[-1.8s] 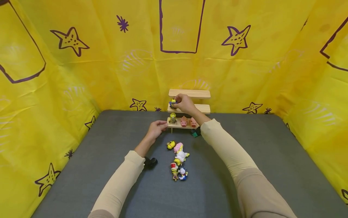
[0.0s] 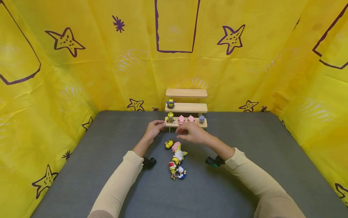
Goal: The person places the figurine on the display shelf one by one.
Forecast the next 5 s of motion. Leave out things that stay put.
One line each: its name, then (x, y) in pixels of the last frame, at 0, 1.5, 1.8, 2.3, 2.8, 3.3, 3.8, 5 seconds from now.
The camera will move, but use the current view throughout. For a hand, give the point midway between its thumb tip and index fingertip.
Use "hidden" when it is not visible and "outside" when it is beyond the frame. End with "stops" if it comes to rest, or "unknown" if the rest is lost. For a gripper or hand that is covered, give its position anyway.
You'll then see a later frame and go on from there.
Pikachu figurine with white hood: (179, 156) (178, 157) (179, 157) (182, 158) (181, 154) (182, 138) (185, 121) (184, 99)
right hand: (175, 137) (175, 150) (176, 151) (178, 152) (180, 149) (183, 133) (187, 116) (187, 93)

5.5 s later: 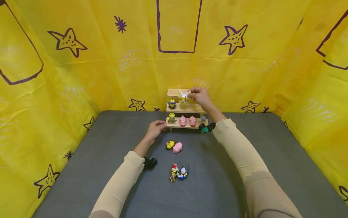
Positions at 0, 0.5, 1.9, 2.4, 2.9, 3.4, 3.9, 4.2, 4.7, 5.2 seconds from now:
pink pig figurine: (178, 147) (178, 147) (178, 147) (178, 147) (178, 147) (178, 147) (176, 150) (174, 154) (177, 152) (177, 156)
right hand: (186, 93) (187, 95) (191, 94) (198, 97) (185, 121) (179, 142) (176, 150) (174, 153) (177, 154) (174, 157)

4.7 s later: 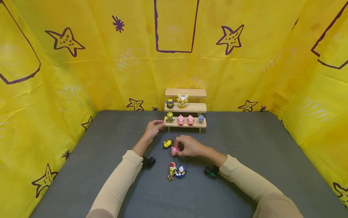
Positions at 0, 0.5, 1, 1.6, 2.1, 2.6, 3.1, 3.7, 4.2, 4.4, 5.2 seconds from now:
pink pig figurine: (175, 151) (175, 155) (176, 154) (179, 135) (184, 125) (189, 113) (192, 105) stops
right hand: (175, 153) (172, 156) (172, 156) (175, 137) (180, 126) (185, 114) (188, 106) (191, 105) (191, 106) (191, 106) (186, 110)

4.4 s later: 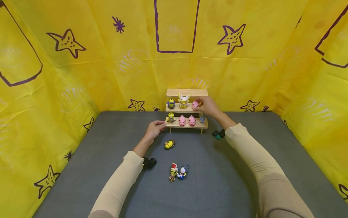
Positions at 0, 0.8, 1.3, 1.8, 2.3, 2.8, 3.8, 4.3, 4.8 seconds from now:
yellow and black minion figurine: (170, 145) (170, 145) (170, 145) (170, 145) (169, 144) (168, 145) (172, 138) (174, 135) (183, 123)
right hand: (192, 106) (187, 111) (174, 127) (168, 139) (166, 148) (165, 150) (168, 139) (171, 135) (180, 121)

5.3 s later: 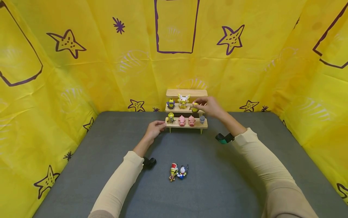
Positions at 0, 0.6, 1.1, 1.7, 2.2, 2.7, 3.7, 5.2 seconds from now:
yellow and black minion figurine: (195, 108) (201, 101) (205, 100) (204, 103) stops
right hand: (192, 105) (200, 97) (203, 96) (202, 100) (202, 100) (204, 99) (197, 119) (182, 173)

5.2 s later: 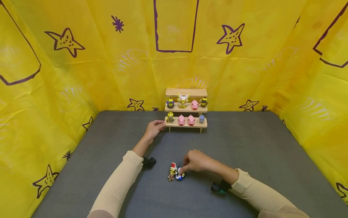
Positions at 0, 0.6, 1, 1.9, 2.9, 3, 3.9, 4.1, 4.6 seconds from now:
blue, grey and white figurine: (181, 173) (180, 173) (179, 173) (183, 153) (186, 129) (186, 126) (183, 100) (182, 96) (179, 88)
right hand: (181, 172) (178, 170) (177, 173) (182, 153) (184, 128) (184, 126) (182, 99) (182, 95) (177, 87)

